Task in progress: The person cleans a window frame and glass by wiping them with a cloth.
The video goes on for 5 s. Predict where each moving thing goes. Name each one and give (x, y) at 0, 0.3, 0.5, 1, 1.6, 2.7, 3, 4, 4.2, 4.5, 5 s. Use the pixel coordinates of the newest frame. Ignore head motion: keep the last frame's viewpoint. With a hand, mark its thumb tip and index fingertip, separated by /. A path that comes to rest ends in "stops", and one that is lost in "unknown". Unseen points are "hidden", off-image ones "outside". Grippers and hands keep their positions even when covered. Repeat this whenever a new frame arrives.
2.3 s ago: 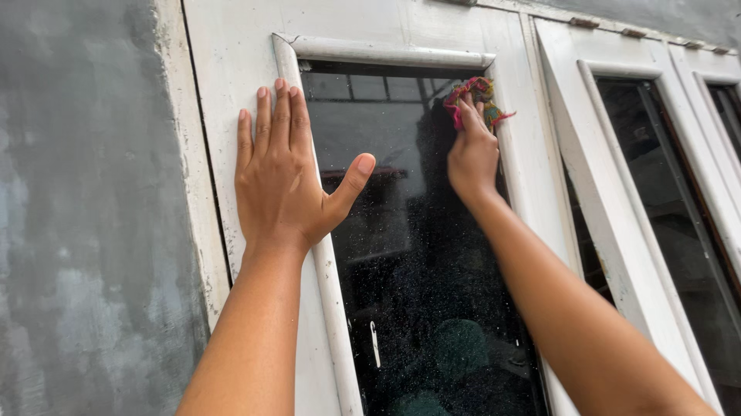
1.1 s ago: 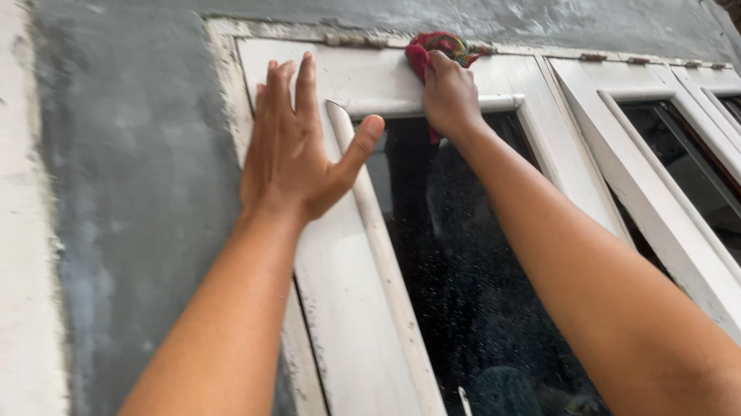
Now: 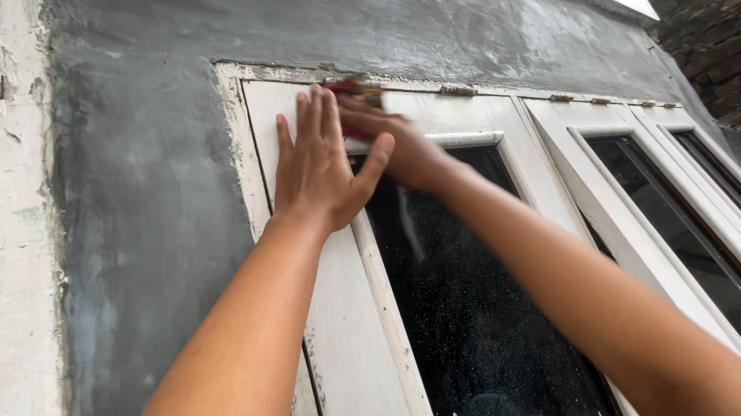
pink patterned cloth: (357, 99) (412, 94) (424, 109) (512, 93) (543, 137) (564, 197) (603, 266) (647, 332) outside (655, 319) (682, 379)
left hand: (391, 143)/(321, 88) (407, 160)/(351, 112) (429, 156)/(379, 101) (494, 155)/(448, 111) (499, 178)/(466, 122) (604, 239)/(523, 191) (645, 304)/(547, 240) (714, 394)/(580, 303) outside/(586, 325) (737, 409)/(598, 326) outside/(608, 321)
right hand: (365, 143)/(338, 117) (409, 120)/(391, 93) (443, 140)/(409, 114) (492, 100)/(501, 85) (512, 142)/(525, 122) (500, 208)/(510, 198) (564, 287)/(575, 258) (609, 367)/(622, 328) outside (599, 336)/(620, 296) (626, 388)/(629, 355)

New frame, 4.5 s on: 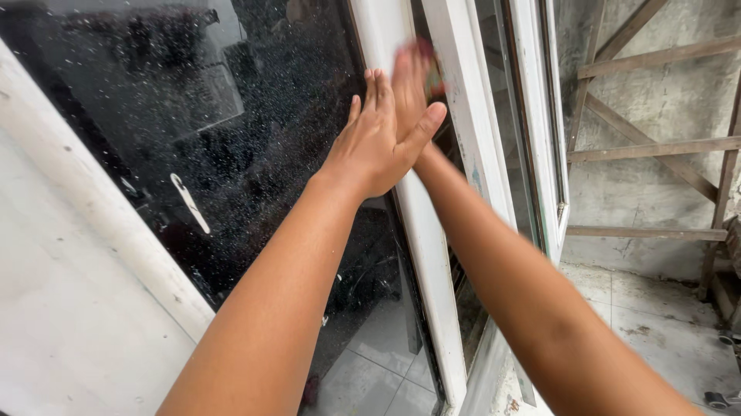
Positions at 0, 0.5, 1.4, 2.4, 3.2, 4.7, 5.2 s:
pink patterned cloth: (423, 69) (423, 115) outside hidden outside hidden (90, 276)
right hand: (378, 84)/(404, 47) (384, 124)/(394, 99) outside unknown

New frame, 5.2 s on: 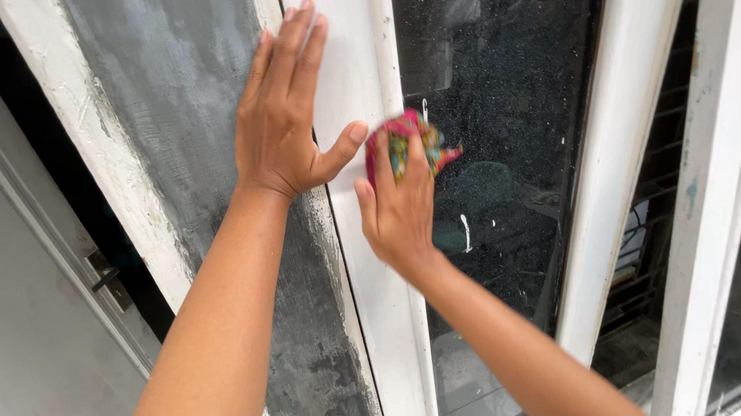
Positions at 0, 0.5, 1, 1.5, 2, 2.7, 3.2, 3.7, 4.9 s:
pink patterned cloth: (408, 147) (417, 149) (425, 151) (418, 32) (416, 199) (415, 202) (423, 28) (410, 235) (429, 195)
left hand: (367, 119)/(320, 20) (383, 122)/(321, 15) (397, 130)/(341, 15) (387, 136)/(336, 22) (389, 140)/(354, 28) (388, 148)/(356, 41) (383, 155)/(350, 32) (389, 190)/(365, 96) (415, 284)/(392, 208)
right hand: (360, 180)/(380, 129) outside/(345, 2) (382, 163)/(393, 127) (359, 49)/(377, 14) (385, 210)/(405, 179) (382, 223)/(401, 193) (348, 47)/outside (381, 249)/(400, 220) (396, 207)/(418, 174)

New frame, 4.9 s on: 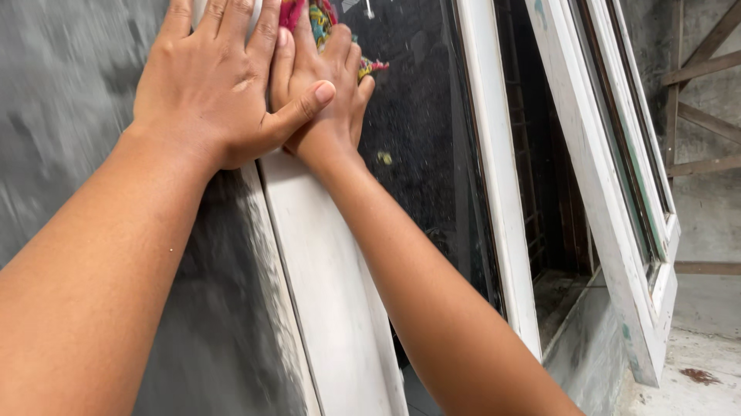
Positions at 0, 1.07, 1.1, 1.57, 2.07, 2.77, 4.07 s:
pink patterned cloth: (320, 25) (337, 93) (339, 99) (342, 170) (355, 201) (375, 217) (410, 403)
left hand: (327, 91)/(274, 1) (337, 133)/(280, 70) (338, 136)/(282, 69) (355, 186)/(293, 97) (360, 233)/(335, 151) (385, 297)/(355, 198) outside/(386, 338)
right hand: (283, 43)/(300, 3) (296, 110)/(316, 73) (297, 120)/(320, 82) (296, 197)/(316, 151) (296, 254)/(307, 197) (289, 238)/(319, 196) outside/(387, 401)

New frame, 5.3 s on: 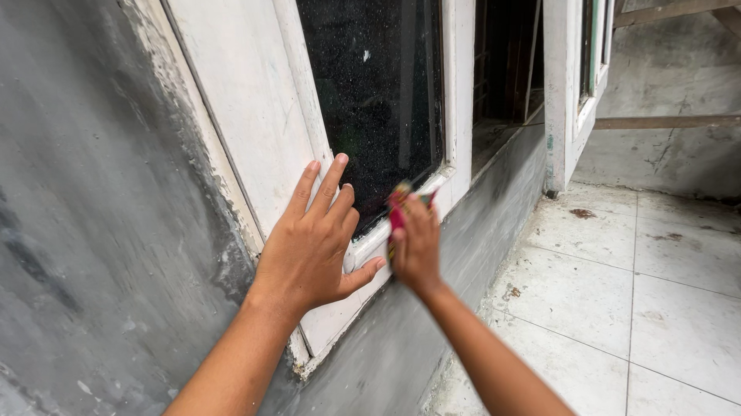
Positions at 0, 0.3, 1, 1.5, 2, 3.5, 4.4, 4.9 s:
pink patterned cloth: (408, 208) (374, 227) (384, 225) (415, 204) (442, 199) (471, 104) (465, 149) (466, 88)
left hand: (388, 258)/(330, 224) (389, 248)/(344, 222) (398, 253)/(366, 200) (412, 252)/(375, 206) (441, 239)/(417, 183) (448, 243)/(438, 178) (447, 244)/(434, 184) (447, 236)/(436, 172)
right hand: (399, 227)/(398, 203) (372, 248)/(370, 222) (354, 257)/(359, 227) (392, 228)/(401, 199) (423, 213)/(426, 186) (477, 89)/(466, 85) (441, 153)/(460, 126) (437, 97)/(464, 65)

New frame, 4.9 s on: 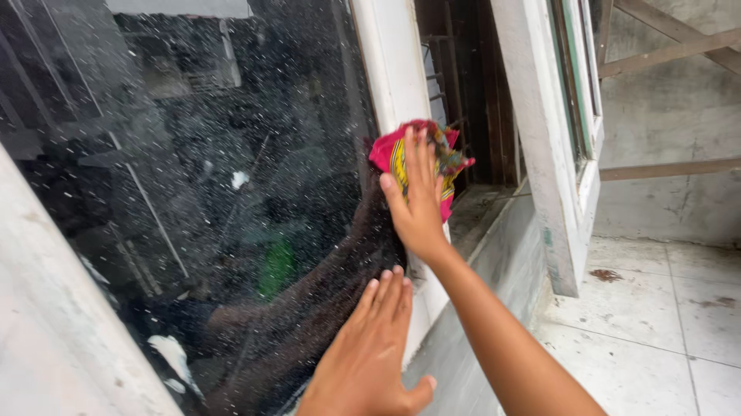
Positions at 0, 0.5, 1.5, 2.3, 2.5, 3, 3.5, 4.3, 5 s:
pink patterned cloth: (419, 164) (415, 179) (405, 43) outside outside outside outside outside outside
left hand: (428, 382)/(398, 283) (422, 370)/(389, 270) (403, 75)/outside outside outside outside outside outside outside
right hand: (384, 181)/(411, 136) (383, 186)/(402, 144) (357, 58)/(400, 11) outside outside outside outside outside outside

